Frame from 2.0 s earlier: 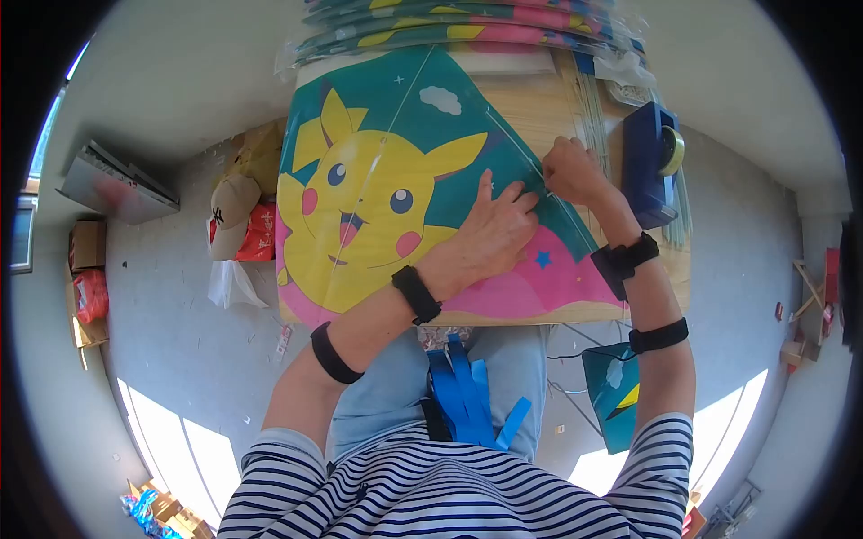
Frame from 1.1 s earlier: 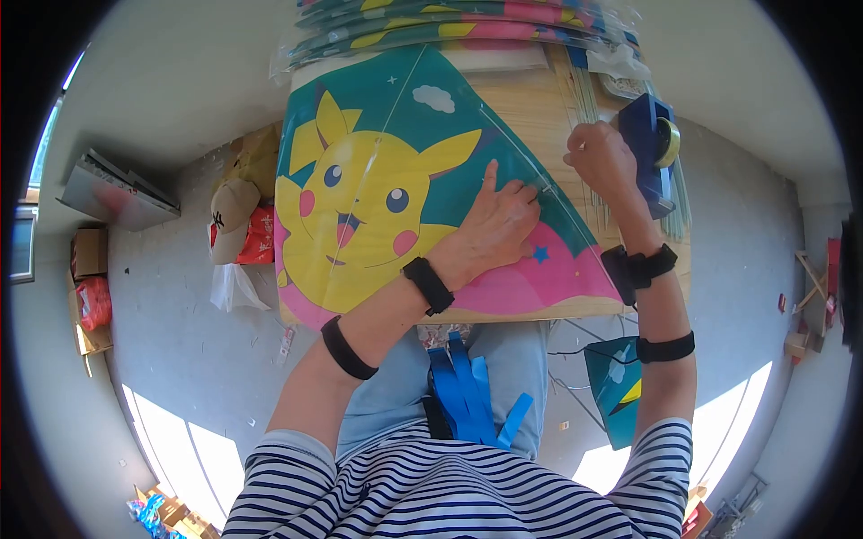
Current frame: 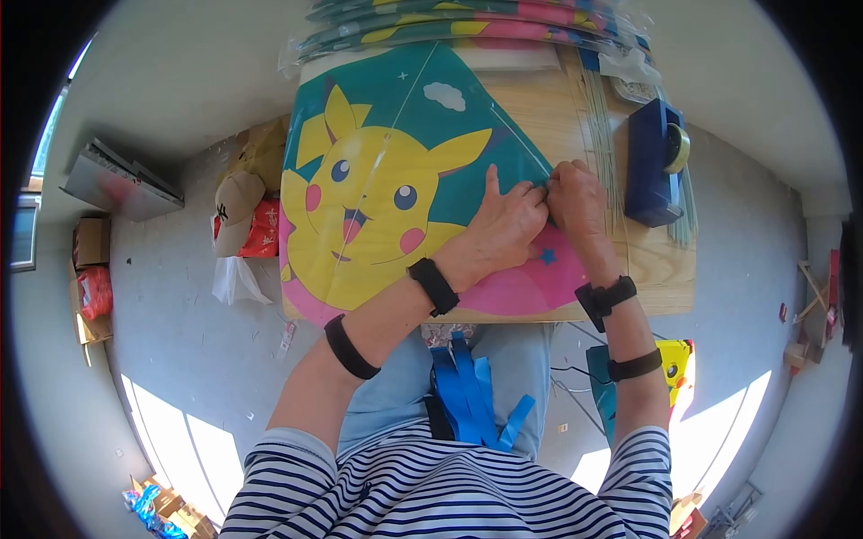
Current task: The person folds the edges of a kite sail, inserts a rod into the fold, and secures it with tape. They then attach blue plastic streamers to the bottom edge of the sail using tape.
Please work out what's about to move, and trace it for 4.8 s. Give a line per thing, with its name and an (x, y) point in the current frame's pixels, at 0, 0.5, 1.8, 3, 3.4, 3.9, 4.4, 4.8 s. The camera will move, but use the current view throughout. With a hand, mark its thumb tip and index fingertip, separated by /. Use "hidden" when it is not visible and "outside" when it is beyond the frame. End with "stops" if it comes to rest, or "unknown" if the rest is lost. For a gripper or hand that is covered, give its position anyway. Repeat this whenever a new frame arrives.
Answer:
Pikachu kite sail: (388, 191) (389, 191) (378, 189) (368, 208) (386, 251) (325, 346) (300, 336) (333, 284)
left hand: (528, 250)/(541, 211) (527, 250)/(536, 216) (504, 259)/(504, 226) (359, 338)/(359, 313) (359, 352)/(365, 343) (340, 372)/(341, 359) (320, 382)/(322, 377) (341, 394)/(342, 392)
right hand: (556, 180)/(556, 179) (554, 178)/(559, 175) (552, 179)/(558, 177) (604, 296)/(614, 296) (621, 392)/(620, 390) unknown

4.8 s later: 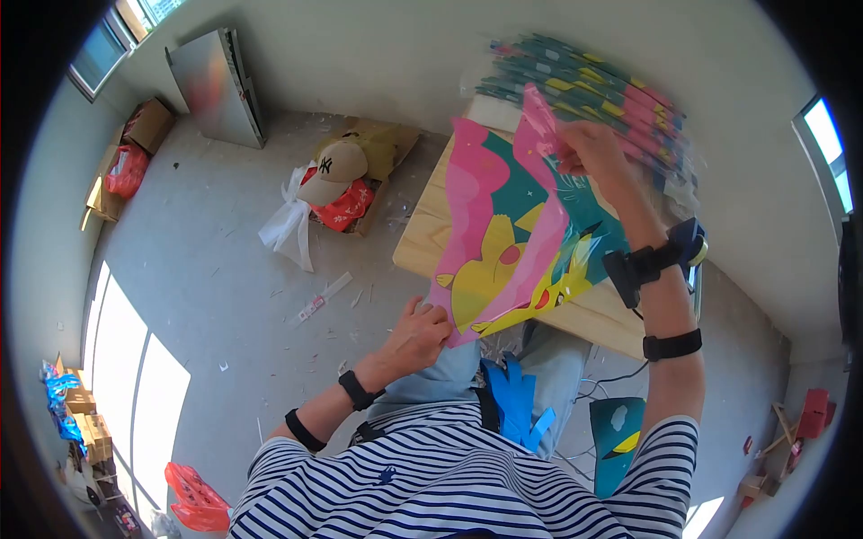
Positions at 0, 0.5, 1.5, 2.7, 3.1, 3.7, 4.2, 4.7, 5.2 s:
Pikachu kite sail: (526, 236) (506, 249) (480, 267) (472, 270) (473, 268) (471, 269) (475, 270) (482, 268) (483, 273)
thin white rod: hidden hidden hidden hidden hidden hidden (654, 256) (643, 268) (547, 252)
left hand: (442, 337)/(446, 335) (423, 339)/(428, 338) (447, 312)/(453, 292) (498, 357)/(504, 333) (505, 360)/(512, 338) (502, 358)/(509, 338) (503, 338)/(509, 317) (529, 297)/(531, 280) (548, 262)/(551, 261)
right hand: (558, 121)/(560, 142) (567, 262)/(573, 250) (598, 304)/(603, 300) (648, 272)/(649, 273) (646, 269)/(648, 271) (649, 271)/(651, 272) (654, 280)/(654, 286) (639, 299)/(636, 304) (570, 303)/(571, 310)

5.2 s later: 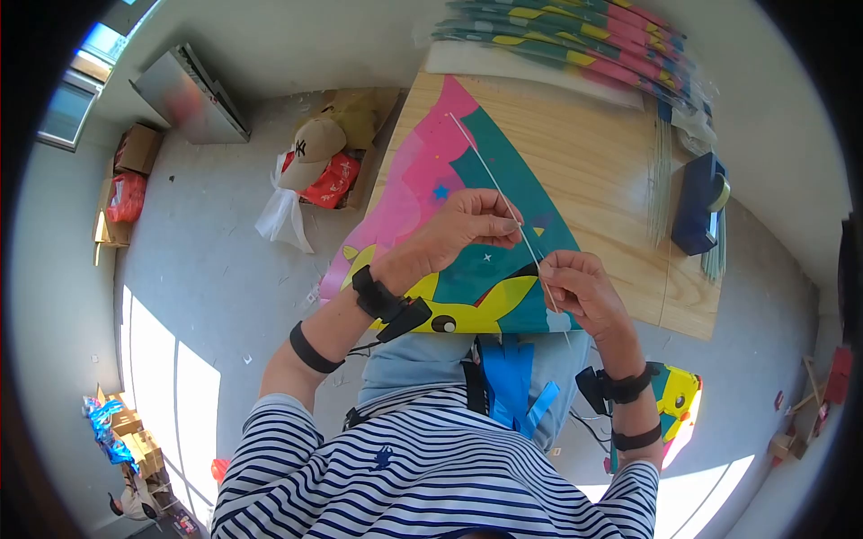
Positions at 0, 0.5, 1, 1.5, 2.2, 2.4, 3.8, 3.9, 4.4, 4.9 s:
thin white rod: (510, 209) (512, 166) (514, 163) (511, 161) (512, 168) (512, 168) (513, 166) stops
left hand: (512, 222)/(519, 219) (502, 148)/(500, 153) (484, 155)/(480, 147) (481, 161)/(479, 149) (498, 158)/(495, 155) (496, 155)/(496, 155) (501, 153)/(498, 152) stops
right hand: (547, 271)/(549, 280) (548, 217)/(546, 222) (540, 202)/(543, 200) (536, 200)/(540, 196) (538, 206)/(540, 204) (539, 203)/(540, 202) (537, 189)/(535, 190) (537, 190)/(535, 190) (537, 189)/(540, 189) (540, 188)/(543, 190)

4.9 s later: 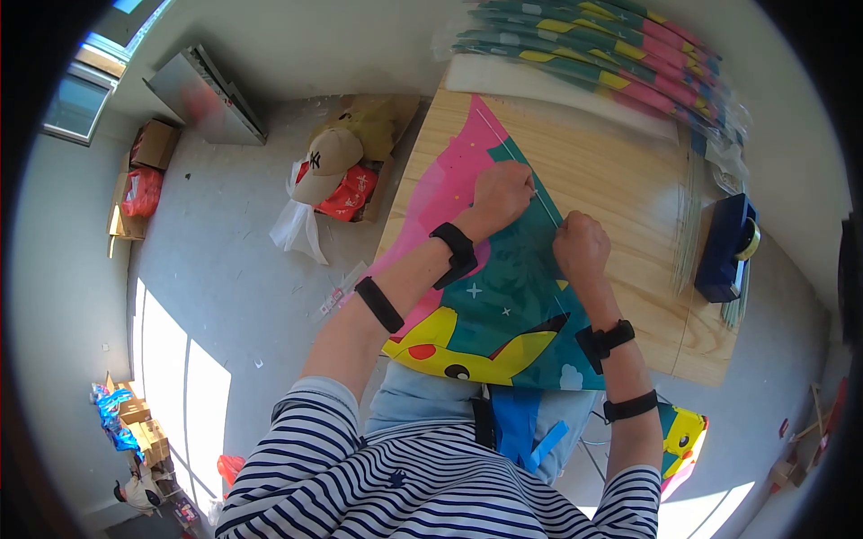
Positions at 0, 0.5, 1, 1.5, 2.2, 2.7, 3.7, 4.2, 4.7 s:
right hand: (565, 230)/(568, 230) (564, 230)/(567, 230) (564, 231)/(567, 230) (565, 230)/(567, 231) (585, 231)/(589, 229) (572, 238)/(576, 236) stops

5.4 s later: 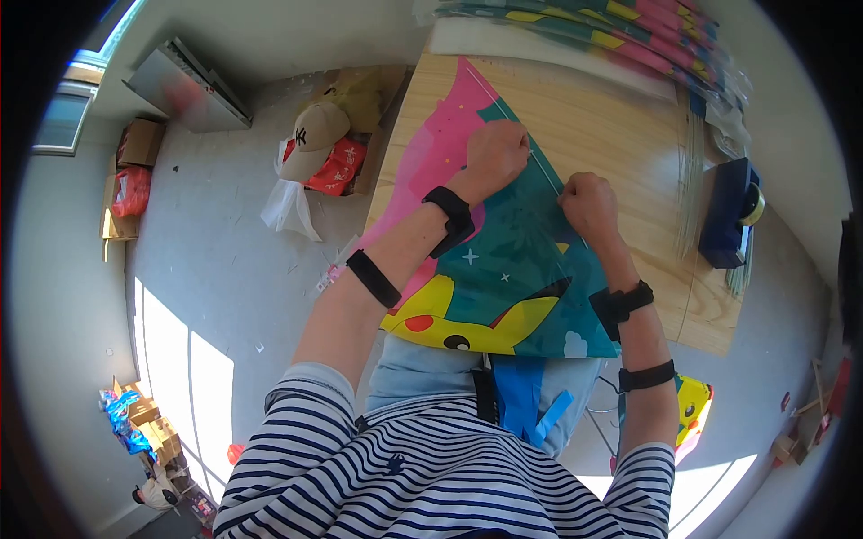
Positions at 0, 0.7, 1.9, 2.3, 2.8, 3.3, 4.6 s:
left hand: (526, 150)/(521, 148) (514, 137)/(511, 126) (522, 155)/(522, 155) (525, 152)/(521, 152) (524, 151)/(521, 150) (507, 163)/(504, 158) (548, 251)/(544, 243)
right hand: (570, 196)/(567, 195) (565, 198)/(567, 197) (566, 198)/(566, 197) (563, 199)/(568, 198) (563, 199)/(568, 197) (626, 207)/(630, 209) (681, 224)/(681, 222)

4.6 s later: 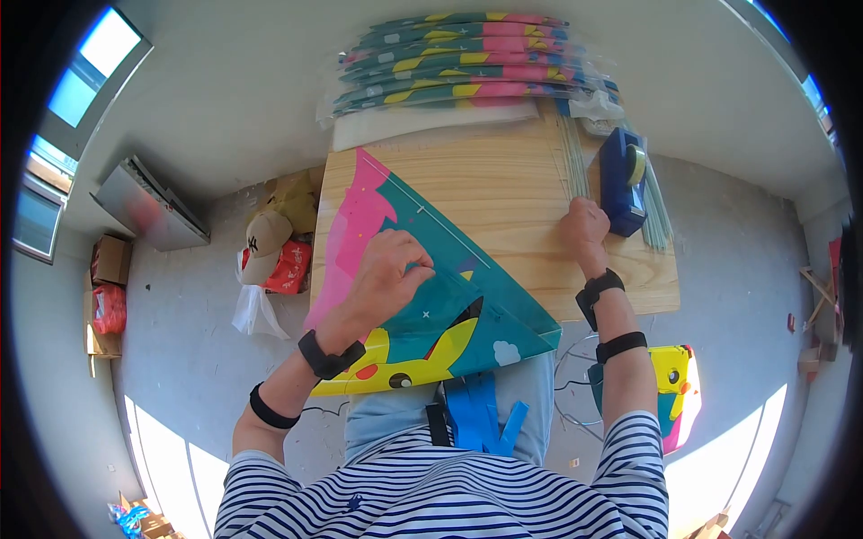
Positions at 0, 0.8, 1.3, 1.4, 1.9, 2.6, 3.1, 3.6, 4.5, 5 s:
thin white rod: (569, 175) (559, 180) (488, 260) (479, 264) (480, 278) (462, 280) (482, 275) (458, 289) (629, 222) (623, 220)
piece of clear tape: hidden hidden hidden hidden hidden hidden hidden (636, 210) (641, 217) (631, 438)
left hand: (427, 272)/(421, 267) (429, 278)/(424, 274) (491, 294)/(500, 287) (487, 309)/(498, 304) (472, 304)/(478, 303) (472, 305)/(475, 303) (487, 299)/(489, 297) (457, 287)/(456, 291) (630, 222)/(630, 221) (635, 225)/(633, 223)
right hand: (575, 214)/(575, 213) (567, 219)/(570, 218) (527, 357)/(524, 366) (526, 371)/(524, 379) (524, 401)/(523, 402) (514, 406)/(519, 408) (528, 407)/(526, 406) (643, 205)/(642, 205) (650, 206)/(646, 209) (643, 442)/(641, 441)

